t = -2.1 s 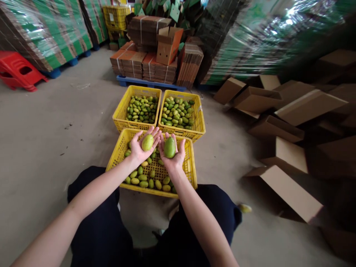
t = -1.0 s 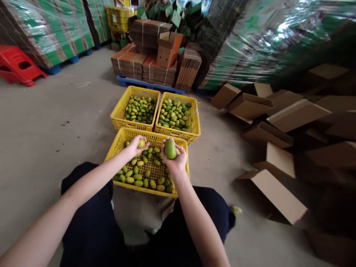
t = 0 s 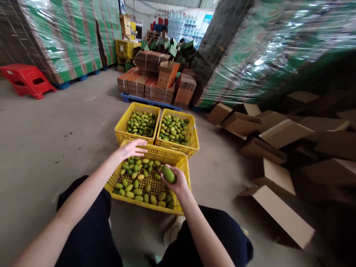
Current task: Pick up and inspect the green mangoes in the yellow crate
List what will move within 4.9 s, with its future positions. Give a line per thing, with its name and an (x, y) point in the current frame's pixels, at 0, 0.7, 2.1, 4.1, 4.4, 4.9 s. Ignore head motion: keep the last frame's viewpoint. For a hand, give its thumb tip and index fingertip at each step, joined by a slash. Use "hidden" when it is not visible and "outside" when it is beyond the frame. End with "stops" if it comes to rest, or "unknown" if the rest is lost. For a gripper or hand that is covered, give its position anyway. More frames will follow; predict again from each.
large green mango: (169, 174) (171, 149) hidden hidden hidden hidden
dark green mango: hidden hidden hidden (165, 163) (173, 159) (168, 159)
left hand: (142, 142)/(145, 143) (149, 156)/(148, 149) (126, 168)/(129, 166) unknown
right hand: (169, 168)/(167, 165) (181, 152)/(179, 155) (172, 184)/(173, 179) (163, 168)/(162, 157) (167, 163)/(169, 154) (170, 164)/(166, 152)

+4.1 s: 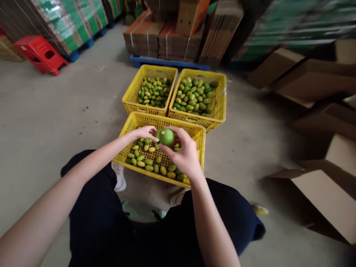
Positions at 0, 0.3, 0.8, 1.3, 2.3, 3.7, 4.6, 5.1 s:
light green mango: hidden (163, 132) (162, 130) (162, 129) (161, 129) (150, 131) stops
dark green mango: (166, 137) (179, 133) (173, 133) (174, 133) (174, 129) (169, 137) (167, 140) (171, 141)
right hand: (162, 143)/(163, 130) (170, 137)/(175, 126) (174, 139)/(171, 124) (169, 131)/(173, 130) (168, 134)/(176, 123) (170, 125)/(170, 131) (173, 124)/(165, 133) (169, 130)/(171, 133)

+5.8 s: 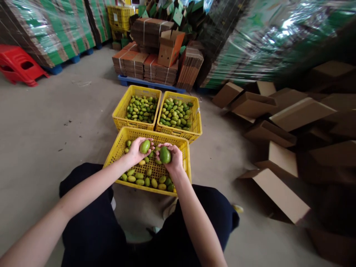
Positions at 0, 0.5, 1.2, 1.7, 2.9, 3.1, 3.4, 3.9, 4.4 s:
light green mango: (145, 147) (143, 144) (150, 144) (149, 144) (155, 141) (154, 141) (154, 145) (151, 146) (152, 148)
dark green mango: (165, 155) (166, 150) (166, 149) (164, 149) (166, 144) (164, 141) (165, 147) (161, 147) (163, 150)
left hand: (146, 139)/(151, 138) (142, 135)/(147, 131) (149, 135)/(153, 132) (148, 135)/(152, 133) (155, 136)/(160, 136) (154, 135)/(156, 138) (152, 135)/(158, 141) (152, 137)/(157, 138) (153, 141)/(159, 144)
right hand: (168, 146)/(166, 145) (175, 141)/(170, 137) (176, 139)/(172, 138) (172, 140)/(170, 139) (170, 142)/(169, 139) (168, 138)/(166, 139) (168, 139)/(162, 142) (167, 139)/(160, 142) (167, 140)/(161, 145)

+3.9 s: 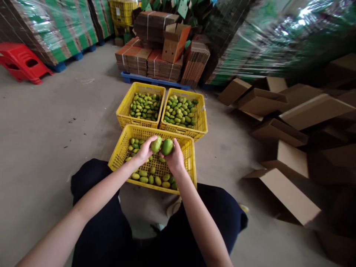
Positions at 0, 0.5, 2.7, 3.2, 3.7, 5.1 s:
left hand: (157, 136)/(163, 137) (158, 140)/(164, 143) (149, 147)/(149, 151) (145, 168)/(145, 165) (140, 167)/(140, 162) (141, 139)/(141, 138)
right hand: (173, 137)/(165, 140) (173, 139)/(167, 144) (189, 123)/(189, 124) (171, 160)/(170, 162) (171, 156)/(171, 151) (166, 175)/(167, 172)

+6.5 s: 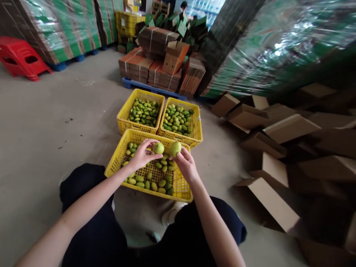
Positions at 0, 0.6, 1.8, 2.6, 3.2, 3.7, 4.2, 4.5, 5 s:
pale yellow-green mango: (159, 148) (155, 154) (156, 151) (154, 156) (158, 156) (158, 157) (159, 158) (156, 155) (155, 154)
olive-green mango: (176, 149) (168, 156) (165, 156) (164, 158) (166, 156) (166, 164) (167, 166) (170, 163) (164, 157)
left hand: (163, 154)/(159, 144) (160, 162)/(156, 150) (158, 159)/(153, 147) (155, 151)/(156, 155) (156, 154)/(154, 152) (162, 162)/(161, 159) (160, 163)/(161, 155) (160, 160)/(157, 151) (159, 159)/(156, 151)
right hand: (178, 151)/(174, 147) (167, 161)/(170, 154) (164, 161)/(171, 155) (166, 156)/(168, 155) (163, 158)/(163, 153) (157, 168)/(159, 158) (161, 171)/(159, 157) (161, 162)/(163, 156) (160, 163)/(164, 153)

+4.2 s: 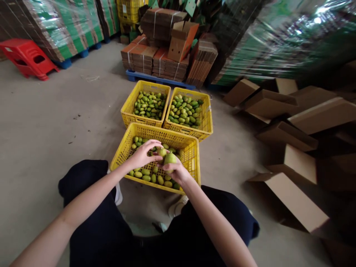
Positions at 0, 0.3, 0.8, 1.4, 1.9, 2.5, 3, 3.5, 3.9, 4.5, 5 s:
pale yellow-green mango: (162, 152) (159, 150) (158, 148) (160, 151) (152, 145) (154, 145) (154, 149) (155, 147) (160, 145) (164, 147) (165, 148)
olive-green mango: (170, 161) (174, 157) (167, 151) (170, 154) (174, 153) (174, 158) (178, 158) (177, 159) (175, 160) (177, 158) (180, 157)
left hand: (163, 158)/(164, 149) (163, 155)/(160, 146) (162, 154)/(158, 145) (164, 144)/(165, 150) (156, 138)/(157, 141) (153, 136)/(159, 137) (158, 137)/(158, 141) (155, 139)/(158, 139) (160, 138)/(166, 139) (168, 148)/(171, 140) (167, 148)/(171, 140)
right hand: (163, 166)/(162, 151) (164, 157)/(166, 151) (163, 157)/(168, 147) (170, 145)/(168, 151) (174, 149)/(172, 146) (175, 144)/(172, 150) (177, 147)/(176, 149) (176, 149)/(175, 150) (174, 148)/(173, 150) (177, 148)/(175, 149) (181, 147)/(178, 147)

